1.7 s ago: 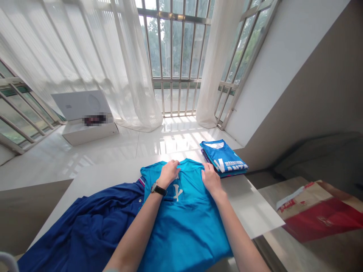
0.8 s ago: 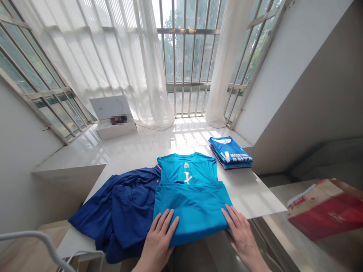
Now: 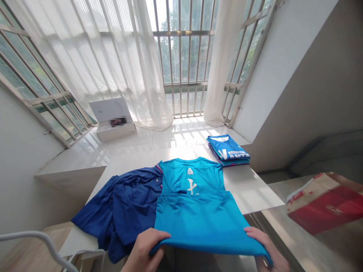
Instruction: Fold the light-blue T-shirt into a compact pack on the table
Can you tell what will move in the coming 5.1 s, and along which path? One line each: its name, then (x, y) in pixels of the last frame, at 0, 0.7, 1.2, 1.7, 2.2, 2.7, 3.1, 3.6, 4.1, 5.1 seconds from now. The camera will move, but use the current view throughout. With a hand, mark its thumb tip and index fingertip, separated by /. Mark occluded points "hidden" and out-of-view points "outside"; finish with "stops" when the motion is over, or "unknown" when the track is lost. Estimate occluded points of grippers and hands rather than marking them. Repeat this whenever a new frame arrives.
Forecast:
light-blue T-shirt: (197, 204) (197, 183) (193, 181) (197, 182) (192, 177) (192, 181) (192, 179) (192, 177) (190, 175) (193, 180)
navy polo shirt: (123, 209) (123, 209) (123, 209) (123, 201) (125, 192) (127, 195) (126, 187) stops
left hand: (160, 242)/(169, 236) (174, 161)/(175, 162) (157, 177)/(154, 169) (133, 200)/(136, 189) (118, 193)/(130, 189) (142, 189)/(136, 180) (136, 191)/(140, 179) (173, 202)/(177, 195) (174, 201)/(179, 196) (188, 223)/(191, 217)
right hand: (253, 246)/(248, 235) (220, 166)/(219, 165) (211, 176)/(213, 172) (189, 177)/(201, 171) (186, 179)/(193, 164) (182, 180)/(188, 168) (180, 190)/(186, 176) (186, 206)/(185, 192) (195, 200)/(191, 194) (195, 183)/(197, 188)

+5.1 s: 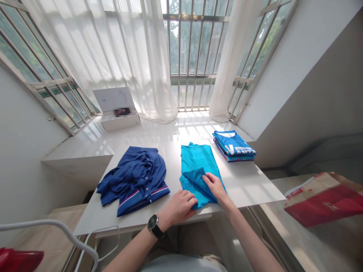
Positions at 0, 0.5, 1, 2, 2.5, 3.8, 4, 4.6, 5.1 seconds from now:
light-blue T-shirt: (200, 172) (199, 170) (200, 171) (199, 171) (203, 179) (198, 172) (198, 172) (197, 170) (196, 168)
left hand: (195, 212)/(198, 206) (194, 188)/(192, 190) (185, 185)/(189, 181) (195, 195)/(195, 188) (188, 175)/(182, 171) (204, 203)/(202, 197) (200, 199)/(200, 200) (198, 183)/(200, 183) (195, 198)/(197, 193)
right hand: (203, 176)/(204, 180) (202, 176)/(200, 175) (209, 193)/(205, 191) (214, 189)/(212, 184) (184, 202)/(183, 190) (222, 205)/(218, 205) (219, 210)/(214, 208) (200, 206)/(196, 201) (201, 192)/(198, 194)

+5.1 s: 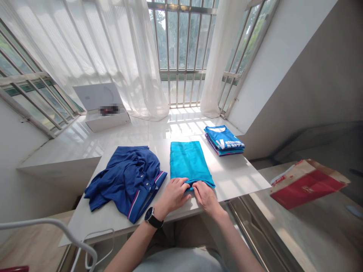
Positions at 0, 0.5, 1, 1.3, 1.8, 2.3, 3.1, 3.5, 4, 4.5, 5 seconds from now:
light-blue T-shirt: (189, 164) (189, 164) (189, 164) (189, 165) (189, 167) (190, 168) (189, 184) (188, 176) (187, 177) (187, 175) (190, 169)
left hand: (189, 193)/(190, 188) (187, 186)/(186, 187) (188, 189)/(188, 189) (184, 190)/(189, 189) (180, 192)/(185, 193) (189, 195)/(189, 184) (176, 218)/(187, 208) (180, 190)/(180, 192) (172, 184)/(170, 184) (174, 187)/(177, 185) (199, 203)/(204, 192)
right hand: (195, 187)/(192, 190) (196, 190)/(194, 187) (197, 184)/(196, 188) (203, 185)/(205, 183) (210, 188)/(205, 191) (198, 193)/(195, 183) (211, 215)/(198, 204) (207, 191)/(202, 189) (205, 180)/(207, 184) (193, 193)/(192, 191) (210, 169)/(207, 166)

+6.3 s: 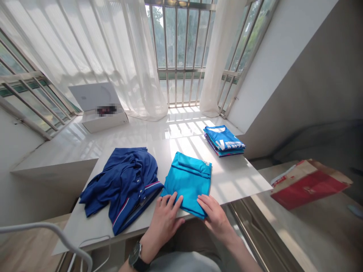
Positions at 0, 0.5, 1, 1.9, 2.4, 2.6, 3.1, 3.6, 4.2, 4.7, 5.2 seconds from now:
light-blue T-shirt: (189, 183) (190, 187) (191, 183) (185, 176) (185, 171) (185, 171) (184, 171) (186, 170) (189, 172) stops
left hand: (181, 216)/(183, 198) (176, 216)/(182, 209) (176, 183)/(173, 185) (176, 177)/(178, 178) (166, 164)/(168, 166) (169, 166)/(170, 165) (182, 170)/(182, 164) (179, 167)/(181, 167) (182, 170)/(181, 170) (182, 172)/(181, 171) (177, 170)/(172, 163)
right hand: (205, 211)/(196, 200) (214, 205)/(205, 202) (209, 184)/(210, 187) (198, 174)/(199, 176) (201, 166)/(205, 164) (202, 166)/(206, 164) (188, 165)/(187, 162) (186, 165)/(186, 168) (195, 156)/(200, 158) (193, 158)/(198, 156) (197, 157)/(198, 155)

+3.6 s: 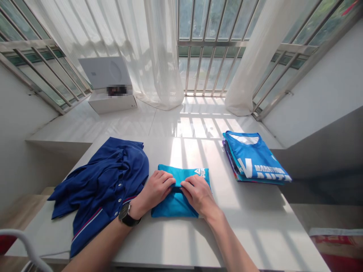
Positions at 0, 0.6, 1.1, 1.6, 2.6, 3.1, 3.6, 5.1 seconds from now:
light-blue T-shirt: (180, 192) (185, 194) (185, 193) (185, 194) (184, 192) (185, 188) (181, 183) (182, 183)
left hand: (172, 185)/(175, 184) (175, 190)/(176, 187) (175, 191)/(174, 189) (169, 187)/(165, 174) (169, 192)/(169, 188) (180, 208)/(187, 192) (175, 193)/(175, 178) (166, 182)/(163, 184)
right hand: (182, 185)/(181, 187) (200, 172)/(206, 175) (197, 174)/(205, 173) (202, 176)/(204, 171) (201, 174)/(205, 171) (200, 178)/(199, 177) (178, 184)/(185, 192) (187, 181)/(191, 185)

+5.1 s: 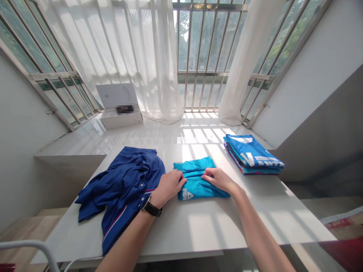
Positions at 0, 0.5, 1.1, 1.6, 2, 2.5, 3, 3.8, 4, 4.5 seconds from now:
left hand: (185, 179)/(182, 181) (180, 180)/(180, 182) (191, 184)/(188, 187) (188, 183)/(185, 182) (185, 183)/(181, 168) (185, 183)/(185, 169) (183, 180)/(182, 177) (185, 179)/(189, 178) (185, 179)/(187, 182) (192, 185)/(185, 181)
right hand: (203, 176)/(207, 180) (208, 176)/(209, 176) (198, 170)/(196, 170) (200, 173)/(197, 175) (200, 174)/(197, 175) (200, 174)/(197, 174) (204, 175)/(202, 174) (209, 176)/(206, 178) (206, 172)/(208, 177) (197, 174)/(206, 161)

